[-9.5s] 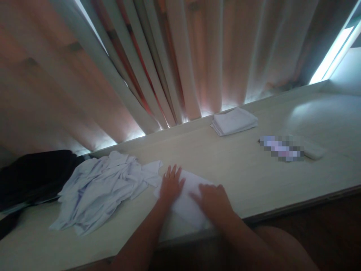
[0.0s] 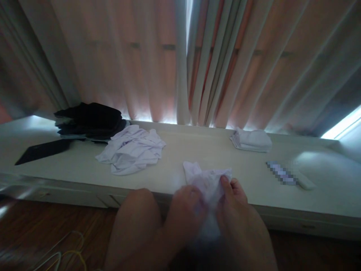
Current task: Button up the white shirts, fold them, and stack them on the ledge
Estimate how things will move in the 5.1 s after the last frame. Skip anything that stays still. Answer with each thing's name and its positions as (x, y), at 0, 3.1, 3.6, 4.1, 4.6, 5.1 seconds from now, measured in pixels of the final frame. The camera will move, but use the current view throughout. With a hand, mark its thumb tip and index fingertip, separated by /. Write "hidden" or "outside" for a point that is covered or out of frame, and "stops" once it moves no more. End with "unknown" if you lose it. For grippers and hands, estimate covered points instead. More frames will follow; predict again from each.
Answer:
white button-up shirt: (209, 197) (201, 204) (200, 212) (171, 233) (157, 231) (172, 233)
left hand: (205, 204)/(203, 204) (152, 162)/(140, 170) (156, 173)/(149, 179) (172, 195)/(163, 198) (167, 197)/(159, 198) (160, 193)/(151, 194)

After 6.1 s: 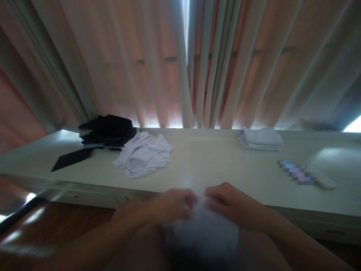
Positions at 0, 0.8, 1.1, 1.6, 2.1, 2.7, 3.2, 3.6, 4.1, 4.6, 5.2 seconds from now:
white button-up shirt: (202, 232) (207, 208) (212, 204) (212, 194) (195, 191) (207, 191) (204, 174) (201, 148) (200, 177) stops
left hand: (191, 214)/(191, 207) (205, 166)/(206, 178) (215, 172)/(216, 172) (196, 160)/(197, 170) (211, 155)/(202, 161) (168, 164)/(164, 166) (161, 126)/(161, 131) (165, 84)/(162, 91) (187, 150)/(183, 144) (191, 157)/(193, 155) (193, 155)/(196, 161)
right hand: (205, 202)/(215, 213) (205, 181)/(211, 170) (215, 184)/(208, 180) (242, 177)/(228, 168) (215, 165)/(207, 165) (239, 162)/(229, 164) unknown

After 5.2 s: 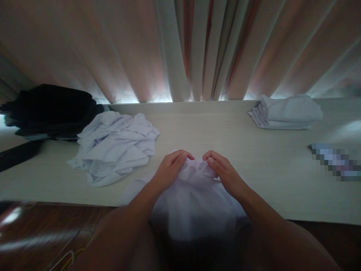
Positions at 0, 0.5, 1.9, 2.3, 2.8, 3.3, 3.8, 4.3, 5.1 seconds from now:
left hand: (189, 156)/(193, 163) (198, 167)/(197, 174) (193, 164)/(192, 161) (194, 164)/(192, 164) (197, 169)/(195, 161) stops
right hand: (206, 158)/(205, 166) (211, 169)/(203, 163) (196, 170)/(195, 169) (196, 169)/(197, 168) (197, 168)/(196, 167) (199, 171)/(196, 168) stops

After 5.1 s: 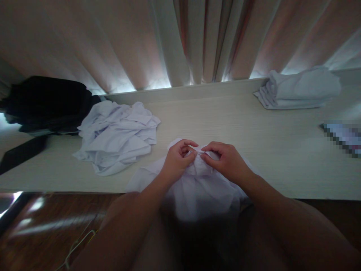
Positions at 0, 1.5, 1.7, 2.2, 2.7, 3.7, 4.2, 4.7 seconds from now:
left hand: (198, 152)/(197, 147) (200, 154)/(198, 149) (199, 153)/(197, 149) (201, 154)/(198, 149) (199, 153)/(195, 155) (203, 154)/(201, 158) stops
right hand: (202, 156)/(200, 154) (202, 154)/(200, 155) (202, 154)/(199, 153) (202, 156)/(200, 153) (202, 157)/(199, 155) (205, 152)/(204, 155) (208, 153)/(207, 155) (206, 154)/(207, 158)

